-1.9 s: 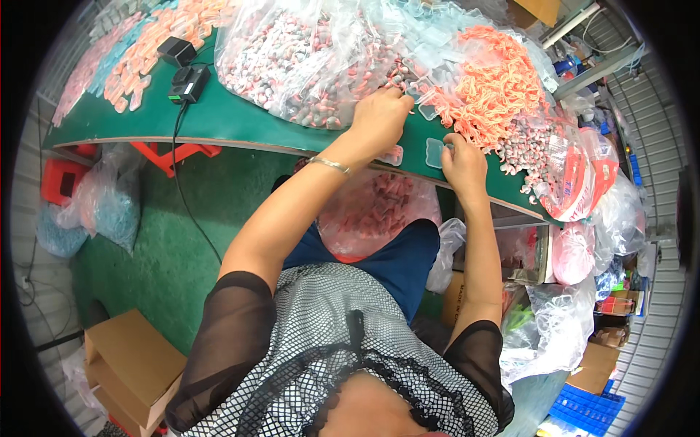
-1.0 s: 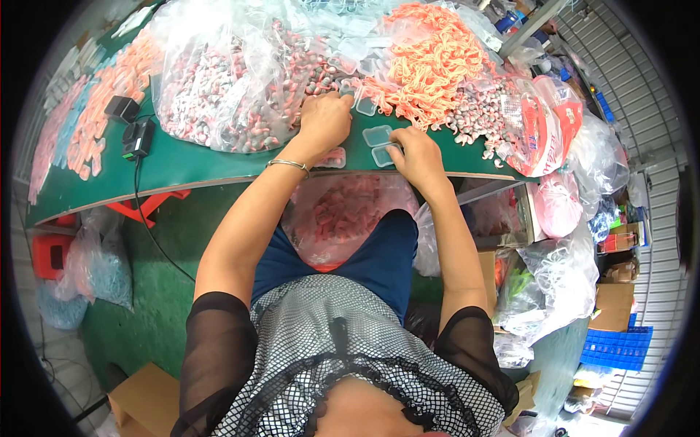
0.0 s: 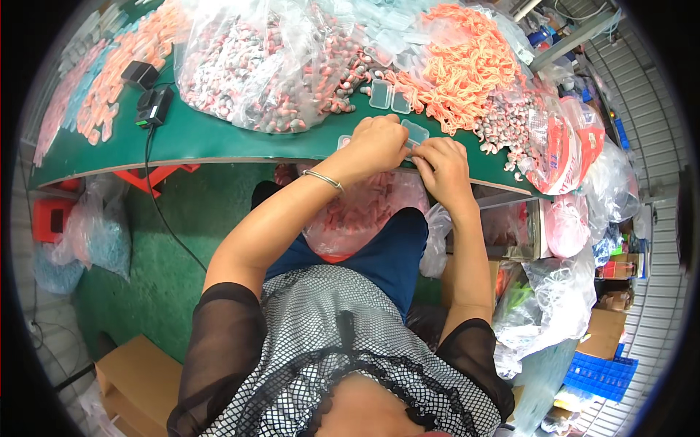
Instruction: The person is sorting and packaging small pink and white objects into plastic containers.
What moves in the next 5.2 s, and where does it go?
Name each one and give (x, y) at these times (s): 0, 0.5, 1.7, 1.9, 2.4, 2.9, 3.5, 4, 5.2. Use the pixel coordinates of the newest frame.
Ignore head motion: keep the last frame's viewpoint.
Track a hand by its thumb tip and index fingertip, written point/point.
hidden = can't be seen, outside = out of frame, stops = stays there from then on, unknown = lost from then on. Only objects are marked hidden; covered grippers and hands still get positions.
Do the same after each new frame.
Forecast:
clear plastic case: (413, 139) (416, 146) (414, 149) (415, 148) (417, 148) (417, 147) (417, 145) (418, 146) (393, 149)
orange coiled cord: hidden hidden (426, 135) (416, 143) (419, 146) (414, 146) (415, 149) hidden (386, 145)
left hand: (404, 151)/(399, 142) (398, 157)/(402, 138) (398, 158)/(403, 138) (398, 157)/(403, 137) (398, 157)/(404, 140) (401, 158)/(406, 141) (400, 157)/(409, 137) (409, 151)/(401, 143) (364, 95)/(365, 92)
right hand: (417, 160)/(418, 153) (422, 114)/(426, 108) (430, 139)/(433, 134) (425, 147)/(427, 140) (446, 139)/(445, 139) (423, 151)/(426, 145) (428, 142)/(433, 131) (416, 153)/(420, 137) (462, 141)/(463, 135)

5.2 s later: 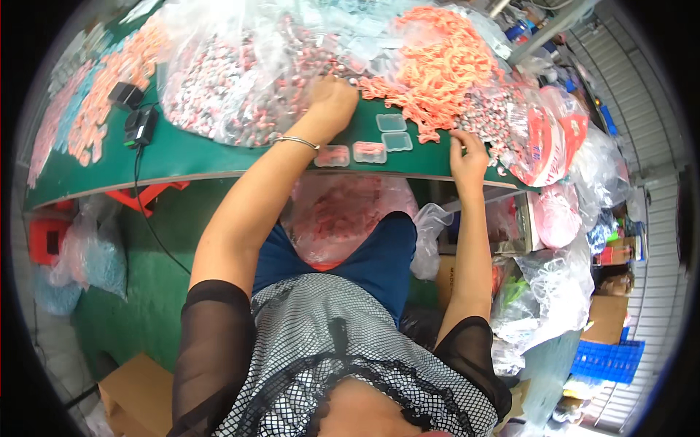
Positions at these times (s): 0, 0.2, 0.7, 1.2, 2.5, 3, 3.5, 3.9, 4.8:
clear plastic case: (394, 132) (394, 132) (394, 132) (402, 130) (405, 135) (406, 134) (408, 137) (410, 140) (363, 126)
orange coiled cord: hidden hidden hidden hidden (432, 134) (403, 140) (406, 141) hidden hidden
left hand: (346, 102)/(348, 100) (345, 101)/(347, 97) (401, 134)/(394, 129) (400, 141)/(394, 131) (397, 152)/(395, 138) (398, 151)/(397, 130) (396, 152)/(396, 130) (400, 147)/(400, 128) (356, 130)/(351, 125)
right hand: (446, 142)/(447, 136) (469, 145)/(471, 139) (452, 146)/(454, 140) (415, 146)/(411, 138) (436, 141)/(438, 133) (411, 141)/(410, 135) (414, 126)/(410, 117) (416, 146)/(415, 131) (399, 88)/(399, 79)

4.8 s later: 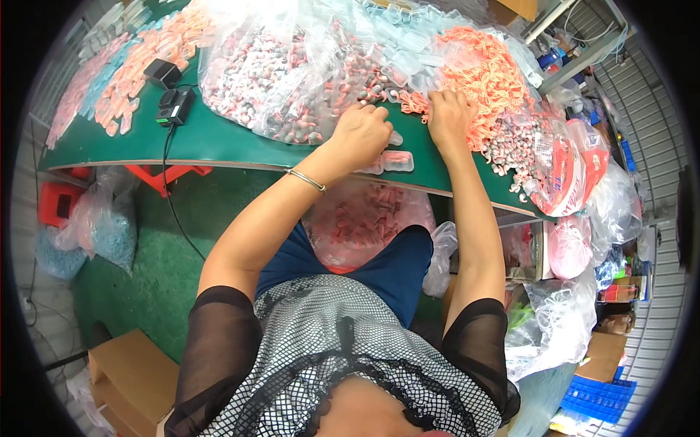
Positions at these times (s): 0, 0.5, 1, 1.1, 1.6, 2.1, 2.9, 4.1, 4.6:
clear plastic case: (393, 138) (389, 141) (384, 141) (383, 141) (377, 141) stops
clear plastic case: hidden (437, 146) (441, 170) (448, 179) (458, 178) (469, 166) stops
clear plastic case: hidden (429, 124) (440, 149) stops
left hand: (386, 141)/(382, 135) (387, 138)/(384, 134) (403, 133)/(406, 127) (400, 131)/(404, 126) (382, 96)/(383, 92) (380, 97)/(383, 94) (397, 111)/(397, 110) (466, 175)/(466, 171) (464, 181)/(467, 175)
right hand: (430, 104)/(431, 95) (438, 156)/(437, 148) (446, 182)/(448, 174) (450, 190)/(453, 183) (463, 190)/(466, 181) (467, 184)/(466, 177) (483, 184)/(482, 177) (484, 181)/(484, 172) (477, 183)/(475, 178)

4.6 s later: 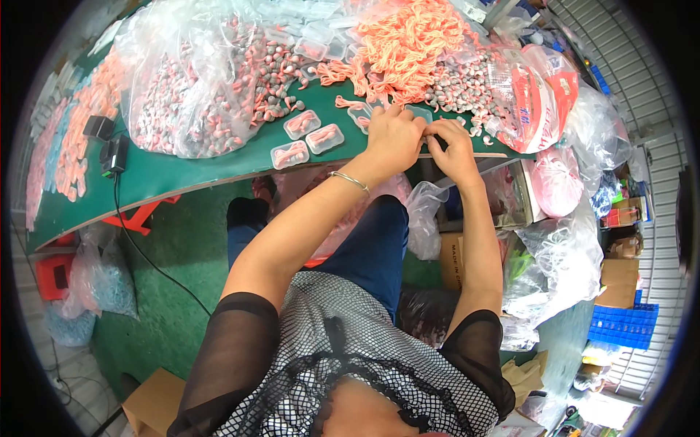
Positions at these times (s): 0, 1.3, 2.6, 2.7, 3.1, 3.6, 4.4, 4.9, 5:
clear plastic case: (422, 123) (420, 132) (413, 149) (386, 149) (319, 140) (329, 180) hidden hidden hidden
left hand: (416, 138)/(416, 131) (409, 149)/(416, 118) (403, 157)/(398, 143) (377, 158)/(374, 144) (317, 150)/(311, 119) (329, 193)/(322, 161) (329, 217)/(327, 217) (321, 140)/(323, 130) (313, 122)/(314, 110)
right hand: (430, 137)/(427, 132) (427, 135)/(428, 130) (412, 155)/(412, 140) (387, 154)/(387, 137) (329, 154)/(313, 111) (331, 197)/(327, 159) (338, 210)/(339, 200) (365, 135)/(369, 120) (367, 131)/(369, 118)

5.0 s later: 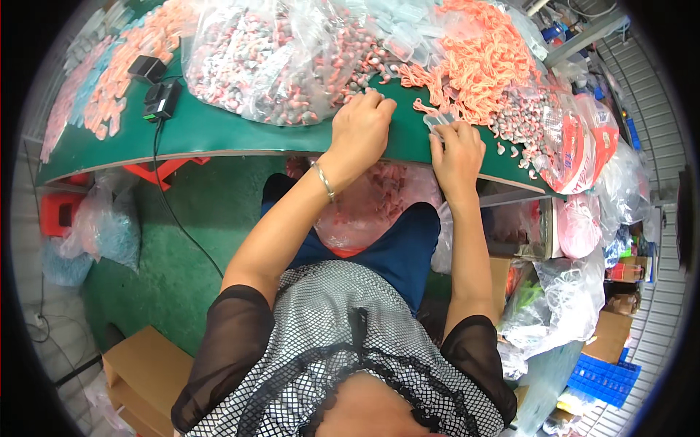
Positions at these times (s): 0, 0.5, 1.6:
clear plastic case: (440, 123) (408, 132) (408, 133)
left hand: (386, 119)/(391, 107) (372, 110)/(380, 106) (373, 128)/(378, 112)
right hand: (433, 139)/(438, 128) (418, 154)/(420, 145) (436, 146)/(439, 138)

